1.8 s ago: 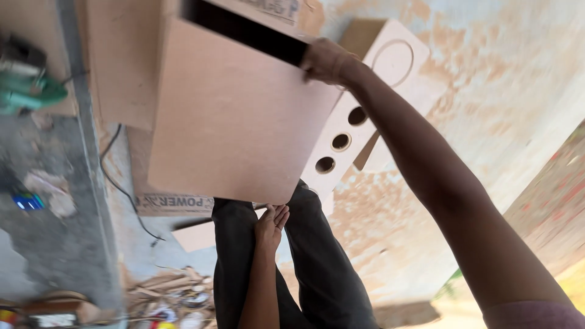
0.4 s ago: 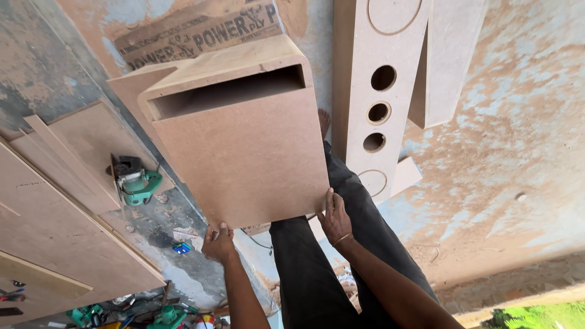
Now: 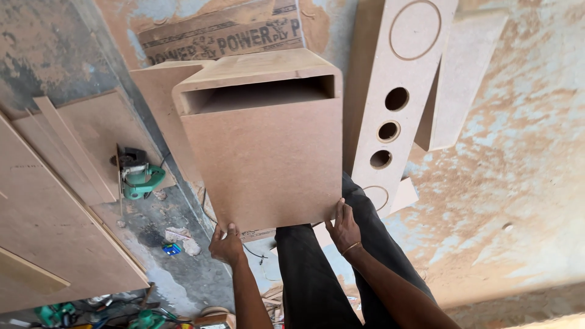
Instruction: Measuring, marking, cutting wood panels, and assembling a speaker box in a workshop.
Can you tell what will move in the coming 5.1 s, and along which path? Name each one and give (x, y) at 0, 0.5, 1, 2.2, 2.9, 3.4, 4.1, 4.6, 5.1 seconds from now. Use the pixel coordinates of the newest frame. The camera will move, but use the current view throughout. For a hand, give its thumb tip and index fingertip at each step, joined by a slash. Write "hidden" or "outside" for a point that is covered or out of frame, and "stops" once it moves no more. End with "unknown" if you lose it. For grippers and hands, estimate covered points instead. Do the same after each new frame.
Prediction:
MDF speaker box with slot port: (263, 146) (287, 139) (268, 156) (369, 72) stops
MDF panel with rounded corners: (163, 105) (163, 105) (163, 105) (147, 165) (40, 147) (40, 147) (40, 147) (40, 147) outside
blue and teal tape measure: (171, 249) (171, 249) (171, 249) (171, 249) (171, 249) (171, 249) (171, 249) (171, 249) (153, 183)
pink pencil: (177, 234) (177, 234) (177, 234) (177, 234) (177, 234) (177, 234) (197, 193) (162, 198) (118, 204)
right hand: (333, 222)/(333, 212) (326, 221)/(344, 199) (308, 146)/(315, 112) (106, 190)/(118, 186) (91, 210)/(103, 205) outside (196, 194)/(198, 187) (88, 200)/(90, 195) (98, 200)/(112, 191)

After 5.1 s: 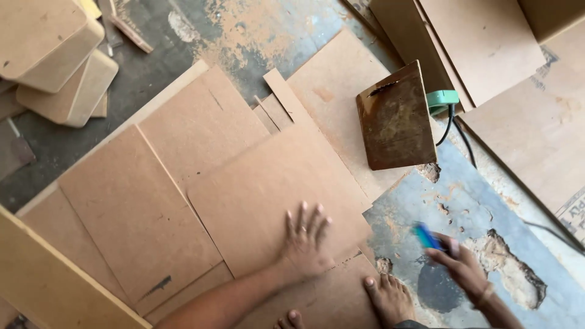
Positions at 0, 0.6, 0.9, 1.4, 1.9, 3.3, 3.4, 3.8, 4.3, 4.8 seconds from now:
MDF panel with rounded corners: (274, 199) (298, 183) stops
blue and teal tape measure: (427, 239) (333, 253) (324, 251) (325, 247) (323, 246) (304, 251) (294, 265) (289, 275) (292, 282) (295, 287)
pink pencil: (453, 247) (378, 247) (376, 246) (372, 242) (366, 246) (391, 194) (387, 191) (381, 193) (418, 192) (407, 217)
left hand: (335, 260)/(329, 215) (360, 265)/(343, 223) (356, 269)/(330, 225) (357, 245)/(348, 220) (349, 239)/(322, 225) (323, 245)/(309, 228) (311, 242)/(303, 228) (314, 241)/(309, 239) (311, 244)/(304, 246) (314, 247)/(308, 248)
right hand: (411, 264)/(413, 247) (360, 259)/(348, 242) (356, 250)/(350, 246) (355, 244)/(348, 236) (345, 261)/(344, 237) (370, 212)/(369, 212) (372, 203)/(372, 202) (363, 204)/(364, 199) (410, 188)/(392, 193) (387, 214)/(381, 214)

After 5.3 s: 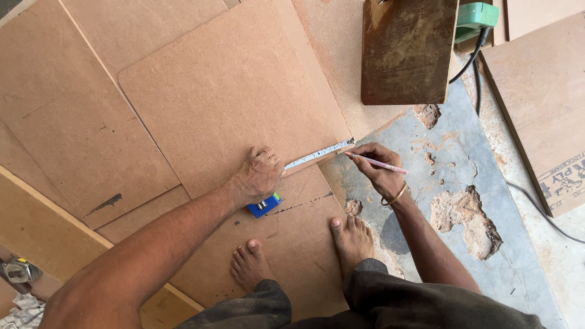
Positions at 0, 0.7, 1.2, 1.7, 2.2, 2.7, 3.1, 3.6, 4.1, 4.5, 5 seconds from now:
blue and teal tape measure: (263, 205) (267, 207) (268, 207) (268, 208) (268, 209) (267, 209) (270, 209) (269, 209) (269, 207) (264, 206) (198, 76)
pink pencil: (378, 163) (376, 161) (373, 161) (373, 160) (372, 160) (370, 160) (365, 167) (358, 165) (357, 167) (371, 149) outside
left hand: (279, 175)/(274, 175) (276, 179)/(274, 176) (279, 178)/(275, 178) (280, 180)/(277, 177) (280, 179)/(274, 180) (279, 179)/(274, 181) (281, 180)/(276, 180) (280, 181)/(277, 178) (280, 179)/(277, 175) (270, 183)/(272, 175) (206, 38)/(199, 35)
right hand: (354, 158)/(354, 154) (353, 156)/(352, 152) (350, 159)/(350, 153) (348, 157)/(348, 152) (348, 157)/(349, 153) (347, 158)/(347, 154) (343, 163)/(342, 159) (336, 163)/(337, 158) (338, 161)/(338, 159) (346, 142)/(348, 137) outside

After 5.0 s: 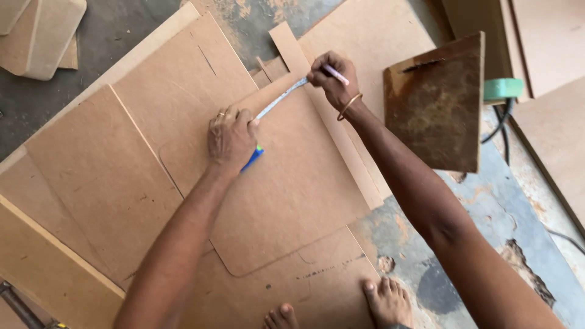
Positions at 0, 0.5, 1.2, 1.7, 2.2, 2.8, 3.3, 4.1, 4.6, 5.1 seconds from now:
rectangular MDF panel with black smear: (102, 178) (102, 178) (102, 178) (102, 178) (102, 178) (102, 178) (102, 178) (102, 178) (102, 178) (111, 170)
blue and teal tape measure: (250, 155) (248, 112) (242, 113) (245, 113) (242, 119) (240, 119) (236, 118) (229, 125) (297, 259) (430, 276)
pink pencil: (335, 74) (328, 53) (323, 51) (327, 49) (346, 44) (309, 60) (299, 62) (349, 111) (360, 271) (443, 267)
left hand: (256, 121)/(249, 119) (247, 102)/(243, 99) (250, 102)/(245, 99) (252, 102)/(247, 98) (249, 101)/(244, 97) (248, 100)/(243, 97) (247, 99)/(243, 95) (243, 96)/(240, 94) (289, 144)/(289, 146) (213, 248)/(207, 213)
right hand: (311, 74)/(314, 71) (308, 56)/(311, 53) (307, 54)/(309, 50) (310, 54)/(311, 48) (345, 33)/(334, 32) (300, 70)/(298, 70) (290, 71)/(293, 69) (337, 105)/(338, 102) (332, 225)/(343, 187) (429, 252)/(429, 228)

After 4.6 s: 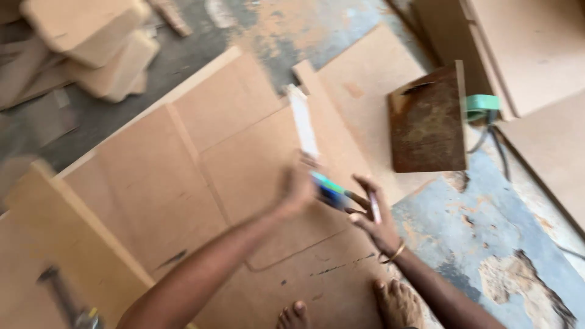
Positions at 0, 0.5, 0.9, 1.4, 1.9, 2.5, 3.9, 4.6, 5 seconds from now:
MDF panel with rounded corners: (279, 178) (279, 178) (296, 189) (296, 188) (292, 185) (327, 175) stops
rectangular MDF panel with black smear: (146, 187) (163, 196) (159, 186) (143, 180) (164, 185) (275, 231) (262, 188) stops
blue and teal tape measure: (329, 190) (453, 298) outside stops
pink pencil: (375, 207) (466, 292) (417, 250) stops
left hand: (315, 159)/(315, 163) (242, 260)/(242, 224) (235, 246)/(245, 230) (207, 250)/(212, 215) (237, 243)/(226, 234) (224, 227)/(188, 225) (225, 189)/(196, 167) stops
right hand: (352, 214)/(359, 187) (452, 289)/(448, 264) (365, 202)/(375, 181) (358, 192)/(368, 172) (360, 179)/(373, 157) (344, 266)/(363, 252) (346, 249)/(347, 243) stops

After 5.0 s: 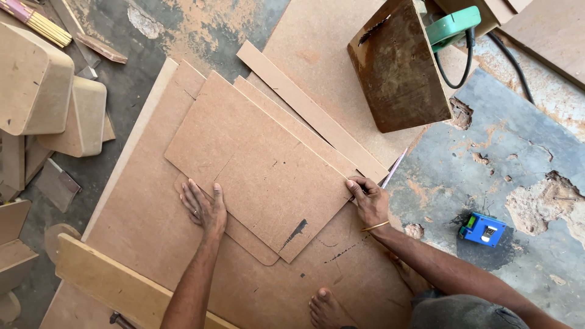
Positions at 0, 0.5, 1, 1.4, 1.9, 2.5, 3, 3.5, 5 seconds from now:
green circular saw with brown base plate: (404, 66) (404, 66) (404, 66) (404, 66) (404, 66) (404, 66) (404, 66) (404, 66) (384, 146)
left hand: (219, 186)/(189, 181) (219, 187)/(188, 183) (217, 190)/(187, 183) (218, 189)/(187, 183) (217, 190)/(186, 183) (217, 190)/(186, 184) (220, 189)/(189, 183) (215, 188)/(186, 183) (266, 163)/(253, 160)
right hand: (348, 184)/(348, 181) (348, 186)/(349, 182) (347, 183)/(347, 180) (348, 183)/(346, 179) (347, 184)/(346, 180) (346, 186)/(346, 180) (347, 182)/(346, 178) (364, 173)/(364, 170) (417, 152)/(431, 163)

